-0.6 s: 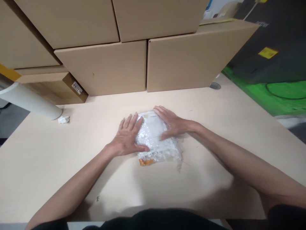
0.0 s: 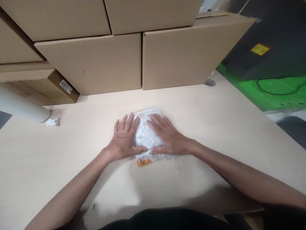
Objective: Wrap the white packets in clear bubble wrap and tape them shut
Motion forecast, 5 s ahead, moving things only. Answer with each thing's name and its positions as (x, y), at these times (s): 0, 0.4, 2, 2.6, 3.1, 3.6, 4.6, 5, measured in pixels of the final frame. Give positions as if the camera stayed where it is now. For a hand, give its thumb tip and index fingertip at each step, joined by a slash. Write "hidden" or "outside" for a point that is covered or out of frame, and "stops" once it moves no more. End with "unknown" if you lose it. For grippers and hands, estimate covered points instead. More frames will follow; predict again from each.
white packet with yellow circles: (149, 132) (149, 131) (118, 119) (109, 138) (142, 153) (142, 153) (104, 154) (107, 150)
clear bubble wrap sheet: (153, 137) (152, 136) (140, 128) (136, 142) (152, 139) (158, 149) (154, 149) (152, 149)
right hand: (151, 154)/(145, 122) (150, 152)/(146, 122) (188, 115)/(187, 108) (181, 120)/(178, 108) (204, 112)/(195, 102) (182, 130)/(178, 121) (122, 152)/(117, 139) (106, 170)/(104, 155)

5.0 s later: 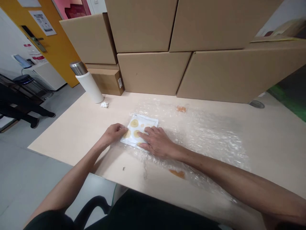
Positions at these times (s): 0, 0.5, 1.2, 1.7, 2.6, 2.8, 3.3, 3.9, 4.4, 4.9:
white packet with yellow circles: (141, 132) (155, 138) (177, 136) (197, 147) (220, 149) (228, 164) (194, 140) (174, 128) (177, 127) (177, 127)
clear bubble wrap sheet: (181, 142) (195, 141) (197, 141) (215, 144) (217, 144) (218, 152) (193, 147) (177, 134) stops
left hand: (128, 128)/(125, 130) (147, 137)/(156, 131) (189, 166)/(186, 148) (182, 140)/(182, 124) (234, 181)/(234, 159) (222, 155)/(224, 129) (178, 123)/(168, 112) (166, 117)/(159, 106) (175, 142)/(171, 119) (172, 140)/(164, 112)
right hand: (139, 145)/(137, 135) (160, 154)/(151, 136) (196, 149)/(186, 143) (208, 150)/(191, 138) (229, 133)/(229, 136) (233, 139)/(227, 138) (209, 119)/(210, 126) (170, 127)/(171, 113) (175, 126)/(175, 112) (182, 121)/(189, 110)

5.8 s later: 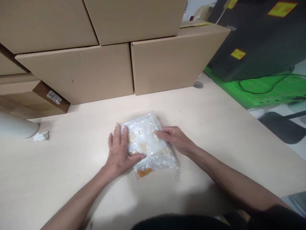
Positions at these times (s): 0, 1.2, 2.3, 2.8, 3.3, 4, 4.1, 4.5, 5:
white packet with yellow circles: (145, 137) (142, 137) (106, 146) (99, 156) (127, 157) (119, 158) (109, 159) (94, 160) (88, 171)
clear bubble wrap sheet: (149, 144) (148, 147) (129, 155) (123, 170) (139, 156) (148, 148) (148, 148) (148, 148) hidden
right hand: (155, 132)/(156, 138) (156, 134)/(147, 128) (164, 130)/(161, 123) (155, 154)/(139, 160) (178, 131)/(174, 132) (186, 127)/(175, 128) (186, 127)/(176, 128) (153, 146)/(144, 141) (107, 181)/(96, 175)

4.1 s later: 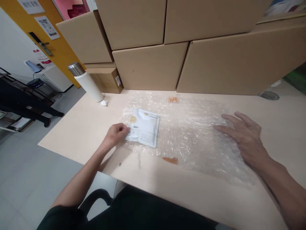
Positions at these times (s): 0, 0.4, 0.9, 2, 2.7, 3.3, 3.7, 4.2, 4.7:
white packet with yellow circles: (143, 128) (131, 126) (130, 126) (160, 129) (201, 133) (202, 131) (206, 156) (177, 127) (173, 124)
clear bubble wrap sheet: (179, 134) (179, 134) hidden (180, 130) (193, 126) (197, 125) (196, 150) (176, 133) (174, 131)
left hand: (130, 129)/(126, 133) (118, 128)/(115, 132) unknown
right hand: (230, 129)/(215, 129) (184, 129)/(176, 123) (139, 139)/(132, 133) (167, 135)/(166, 138) unknown

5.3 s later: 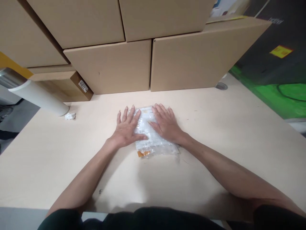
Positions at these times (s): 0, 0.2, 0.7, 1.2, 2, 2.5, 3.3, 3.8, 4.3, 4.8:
white packet with yellow circles: (150, 127) (150, 126) (150, 127) (150, 127) (152, 126) (137, 116) (130, 131) (105, 139) (106, 138) (99, 144)
clear bubble wrap sheet: (154, 133) (154, 133) (153, 134) (153, 132) (153, 129) (150, 117) (156, 126) (161, 132) (150, 139) (144, 143)
left hand: (148, 138)/(141, 111) (148, 141)/(144, 114) (147, 146)/(142, 113) (148, 150)/(144, 116) (158, 155)/(159, 129) unknown
right hand: (150, 122)/(151, 108) (148, 137)/(143, 117) (145, 138)/(142, 117) (145, 139)/(145, 113) (168, 112)/(168, 107) (190, 95)/(190, 89) (199, 101)/(192, 103) (203, 102)/(203, 101) (130, 141)/(132, 138) (115, 148)/(117, 153)

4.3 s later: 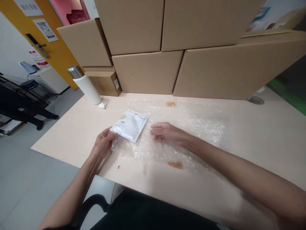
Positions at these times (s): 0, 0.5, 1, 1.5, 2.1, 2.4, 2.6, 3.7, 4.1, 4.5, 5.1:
white packet with yellow circles: (130, 125) (124, 128) (127, 129) (130, 141) (128, 139) (129, 139) (130, 139) (138, 132) (153, 136) (151, 134) (192, 138)
clear bubble wrap sheet: (168, 134) (163, 135) (164, 137) (164, 136) (163, 133) (163, 133) (164, 133) (172, 134) (174, 134) (174, 134) (188, 135)
left hand: (118, 133)/(116, 127) (112, 136)/(109, 132) (111, 144)/(111, 133) (112, 145)/(113, 136) (110, 141)/(109, 138) (118, 142)/(114, 146) (115, 141)/(113, 146) unknown
right hand: (151, 131)/(153, 128) (137, 133)/(138, 137) (135, 130)/(140, 131) (140, 146)/(141, 144) (138, 144)/(139, 141) (139, 141)/(140, 141) (139, 142)/(140, 142) (140, 151)/(135, 141) (169, 142)/(161, 142) (150, 147)/(152, 140) (207, 152)/(198, 152)

